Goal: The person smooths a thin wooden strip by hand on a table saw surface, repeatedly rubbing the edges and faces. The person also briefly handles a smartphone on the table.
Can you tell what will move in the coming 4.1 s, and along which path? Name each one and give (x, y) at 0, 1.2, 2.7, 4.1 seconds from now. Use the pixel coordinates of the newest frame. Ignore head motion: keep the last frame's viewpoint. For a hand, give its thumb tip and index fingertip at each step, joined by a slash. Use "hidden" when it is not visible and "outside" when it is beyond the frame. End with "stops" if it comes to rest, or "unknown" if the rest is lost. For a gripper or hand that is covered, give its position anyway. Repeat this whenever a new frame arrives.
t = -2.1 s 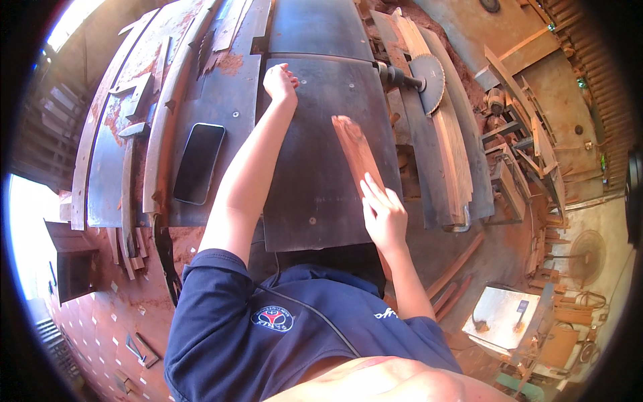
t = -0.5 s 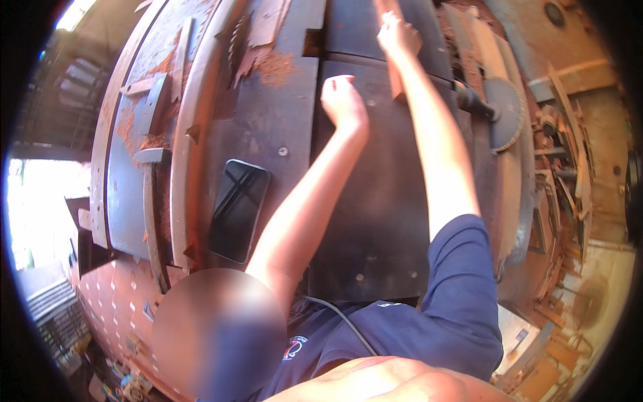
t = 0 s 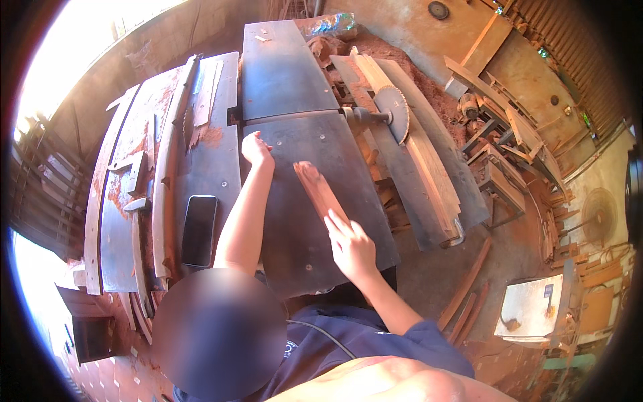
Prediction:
thin reddish wooden strip: (334, 216) (310, 117) (315, 137) (324, 125)
right hand: (335, 238)/(328, 218) (302, 108)/(301, 102) (310, 136)/(309, 127) (316, 123)/(312, 121)

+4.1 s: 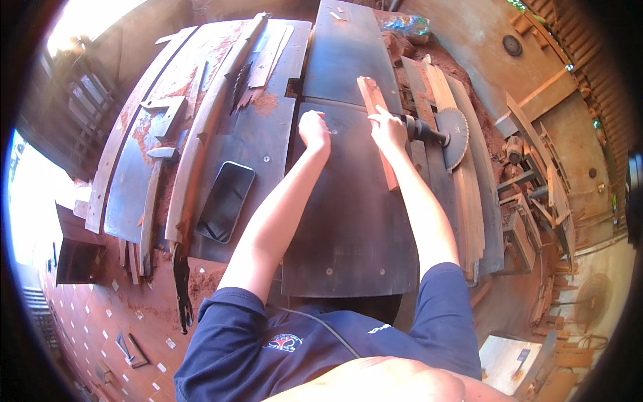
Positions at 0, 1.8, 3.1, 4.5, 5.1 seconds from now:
thin reddish wooden strip: (382, 127) (369, 132) (375, 235) (375, 100) (374, 115)
left hand: (315, 114)/(321, 113) (335, 114)/(340, 118) (305, 107)/(311, 106) (348, 138)/(348, 140) (345, 134)/(343, 137)
right hand: (374, 122)/(371, 118) (373, 144)/(364, 141) (361, 187)/(368, 160) (369, 66)/(369, 53) (367, 79)/(367, 64)

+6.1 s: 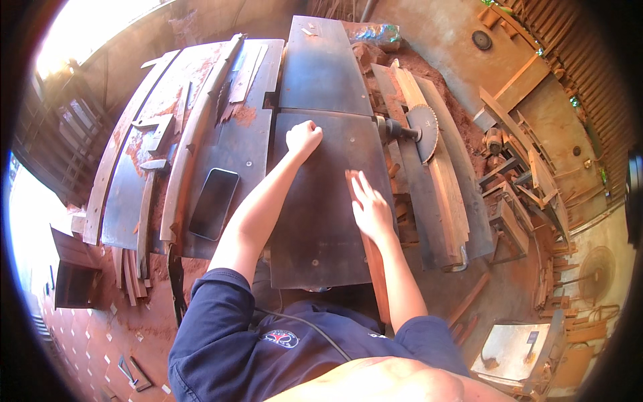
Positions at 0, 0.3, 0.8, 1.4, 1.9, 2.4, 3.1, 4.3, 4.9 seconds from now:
thin reddish wooden strip: (371, 244) (379, 268) (381, 258) (369, 163) (365, 114) (357, 125) (367, 268) (360, 185) (354, 146)
left hand: (316, 128)/(314, 132) (317, 130)/(316, 133) (318, 132)/(315, 134) (321, 138)/(319, 140) (326, 139)/(324, 142) (323, 130)/(323, 134) (311, 120)/(311, 116) (310, 127)/(312, 125) (307, 124)/(309, 127)
right hand: (356, 204)/(355, 177) (373, 235)/(374, 209) (369, 220)/(367, 197) (354, 120)/(352, 105) (352, 78)/(350, 68) (349, 88)/(347, 76) (356, 228)/(357, 204) (342, 137)/(340, 121) (338, 100)/(331, 99)

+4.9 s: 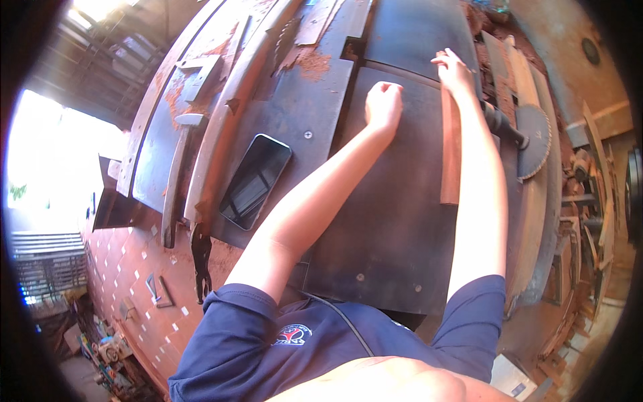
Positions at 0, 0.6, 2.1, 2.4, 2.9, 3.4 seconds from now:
thin reddish wooden strip: (450, 129) (450, 84) (430, 239) (428, 257) (437, 206) (448, 150)
left hand: (399, 89)/(401, 92) (400, 102)/(403, 105) (412, 103)/(406, 103) (417, 110)/(411, 108) (420, 112)/(414, 112) (423, 118)/(415, 120)
right hand: (443, 66)/(434, 62) (442, 32)/(437, 28) (434, 182)/(427, 173) (433, 199)/(427, 190) (439, 142)/(432, 138) (442, 80)/(438, 74)

